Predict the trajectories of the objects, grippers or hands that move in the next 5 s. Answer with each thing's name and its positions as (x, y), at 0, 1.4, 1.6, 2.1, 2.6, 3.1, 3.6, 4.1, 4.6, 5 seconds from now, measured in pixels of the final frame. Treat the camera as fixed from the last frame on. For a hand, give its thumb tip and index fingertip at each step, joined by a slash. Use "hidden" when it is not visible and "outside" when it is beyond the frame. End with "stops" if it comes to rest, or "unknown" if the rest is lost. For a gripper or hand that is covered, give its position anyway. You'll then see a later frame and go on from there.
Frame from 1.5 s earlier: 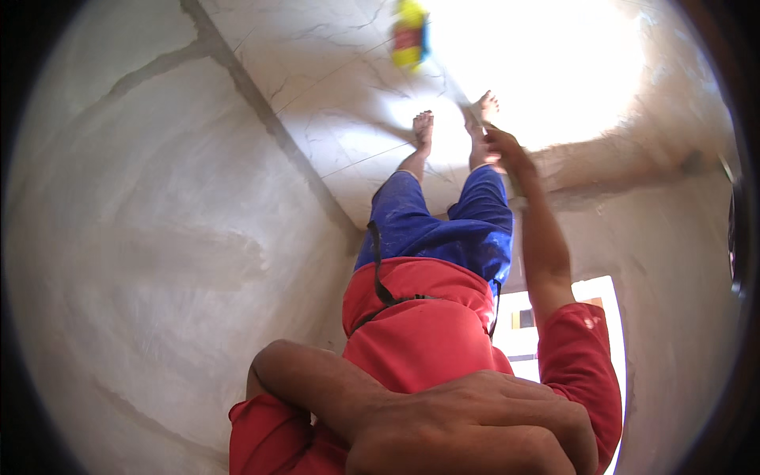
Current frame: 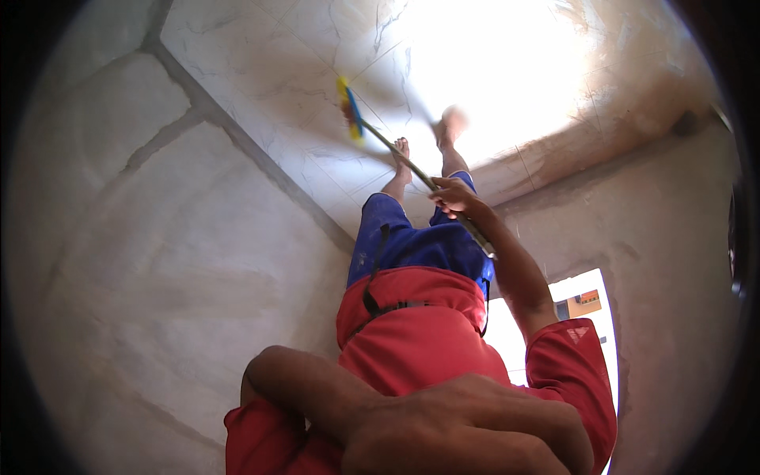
broom with yellow and blue head: (404, 160) (531, 100) (332, 182) (598, 51) (311, 141) (523, 67) (416, 79) (367, 131) (570, 63) (389, 117)
left hand: outside (207, 447)/outside (135, 369)/(191, 419) (106, 303)/(132, 326) (101, 282)/(131, 308) (108, 305)/(138, 332) (133, 315)/(177, 327) (143, 345)/(191, 369) (131, 315)/(175, 349) (144, 332)/(197, 365)
right hand: (447, 186)/(444, 183) (545, 155)/(542, 153) (357, 202)/(355, 193) (575, 65)/(576, 70) (351, 168)/(347, 165) (517, 118)/(514, 118) (456, 120)/(449, 117) (402, 180)/(400, 164) (564, 85)/(559, 80) (420, 166)/(417, 151)

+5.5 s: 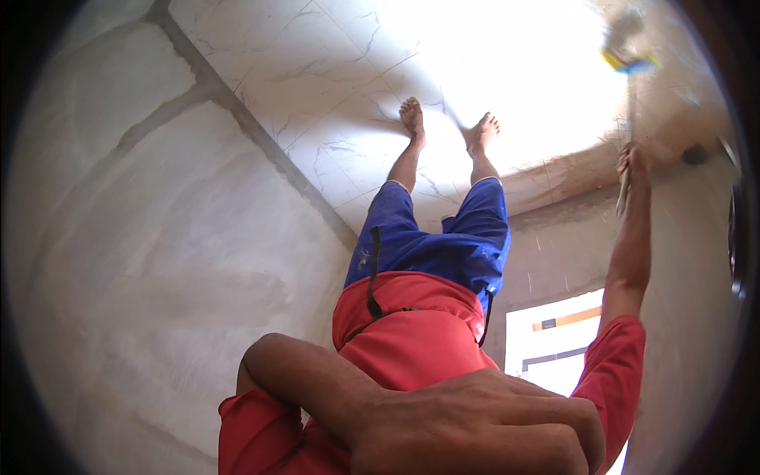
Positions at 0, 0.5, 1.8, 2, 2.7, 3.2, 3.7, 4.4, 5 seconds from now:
broom with yellow and blue head: (631, 121) (413, 162) (368, 34) (638, 21) (348, 17) hidden outside outside hidden
right hand: (624, 145)/(622, 151) (445, 198)/(440, 185) (435, 66)/(423, 58) (623, 32)/(626, 37) (380, 46)/(371, 44) (652, 43)/(650, 46) (511, 15)/(500, 11) (444, 8)/(437, 11) (654, 21)/(650, 19)

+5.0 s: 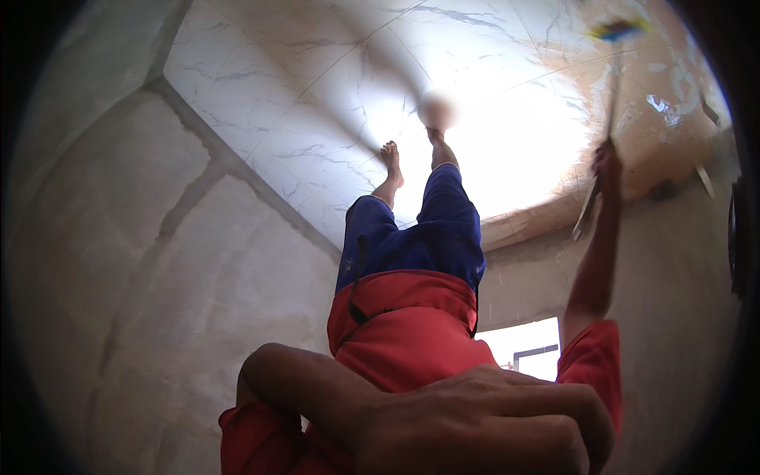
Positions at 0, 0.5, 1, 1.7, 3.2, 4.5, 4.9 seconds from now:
broom with yellow and blue head: (610, 116) (560, 141) (515, 180) (601, 128) (337, 103) (271, 64) (561, 29)
left hand: outside outside (483, 447)/(540, 453) (509, 394)/(535, 382) unknown
right hand: (596, 146)/(593, 143) (564, 179)/(560, 178) (522, 229)/(520, 212) (582, 135)/(580, 138) (383, 144)/(380, 139) (312, 103)/(303, 101) (560, 72)/(547, 76)

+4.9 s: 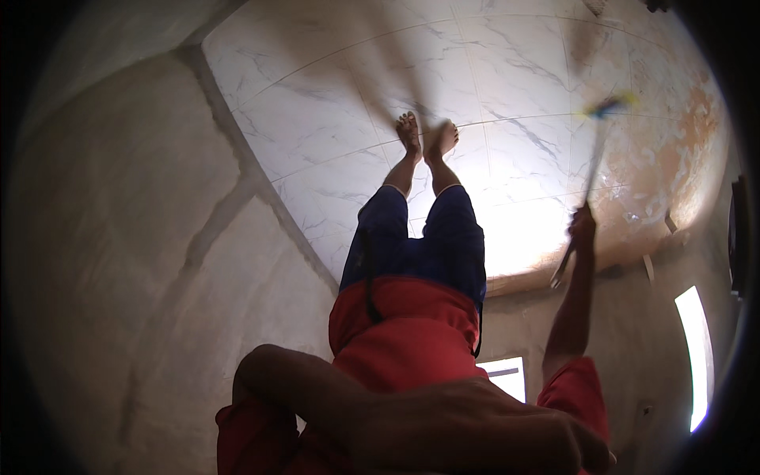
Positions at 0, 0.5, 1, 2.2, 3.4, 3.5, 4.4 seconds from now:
broom with yellow and blue head: (591, 178) (424, 83) (587, 138) (319, 51) (205, 67) (210, 64) (222, 75)
left hand: outside (629, 401)/(669, 359) unknown
right hand: (582, 206)/(573, 206) (450, 116)/(442, 116) (577, 167)/(573, 162) (347, 91)/(345, 91) (218, 76)/(223, 78) (225, 73)/(229, 76) (217, 113)/(231, 95)

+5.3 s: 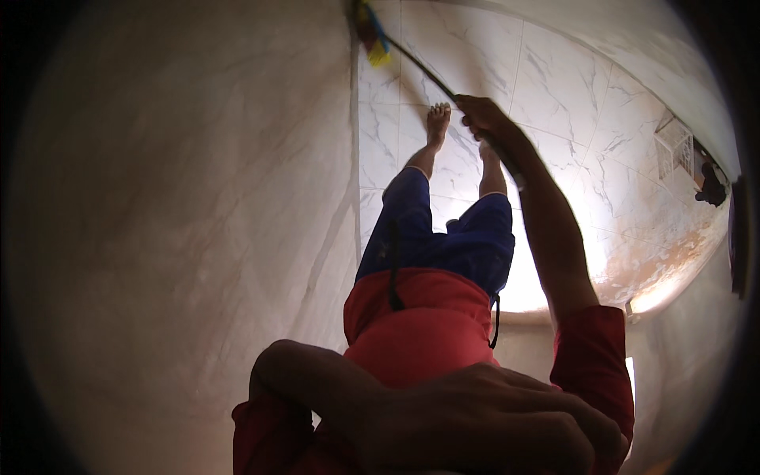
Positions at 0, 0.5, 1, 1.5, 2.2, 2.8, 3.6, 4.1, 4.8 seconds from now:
broom with yellow and blue head: (435, 81) (430, 94) (575, 181) (525, 155) (546, 170) (650, 211) (652, 194) (647, 177) (628, 214)
left hand: outside outside/(560, 467) outside (662, 415)/(659, 411) unknown
right hand: (460, 108)/(458, 112) (460, 141)/(455, 134) (565, 218)/(560, 216) (528, 193)/(523, 194) (545, 212)/(538, 214) (635, 220)/(631, 219) (643, 209)/(638, 208) (640, 194)/(637, 186) (619, 239)/(618, 235)

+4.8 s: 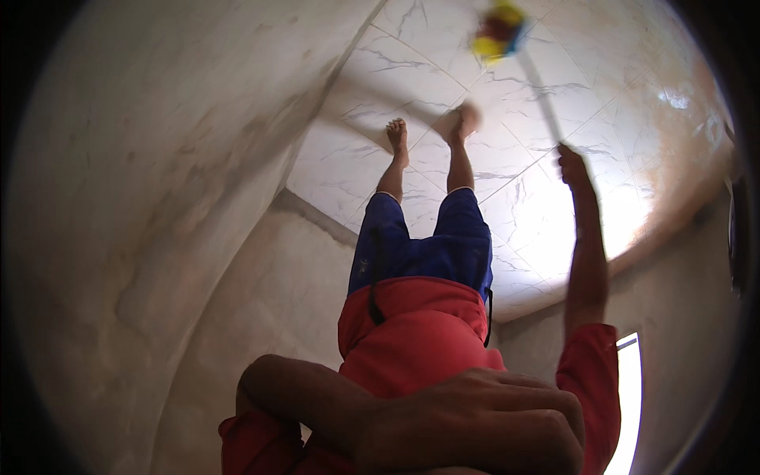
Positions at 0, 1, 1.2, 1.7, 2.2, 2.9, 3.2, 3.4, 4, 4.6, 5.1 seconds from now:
broom with yellow and blue head: (547, 114) (655, 148) (594, 161) (441, 128) (513, 154) (632, 167) (553, 173) (413, 225) (550, 167) (406, 165) (393, 194)
right hand: (563, 155)/(558, 152) (638, 163)/(635, 163) (579, 201)/(576, 201) (483, 168)/(476, 155) (508, 203)/(506, 202) (619, 172)/(616, 175) (555, 212)/(554, 215) (441, 255)/(440, 248) (541, 185)/(538, 188) (431, 196)/(424, 179) (404, 222)/(408, 216)

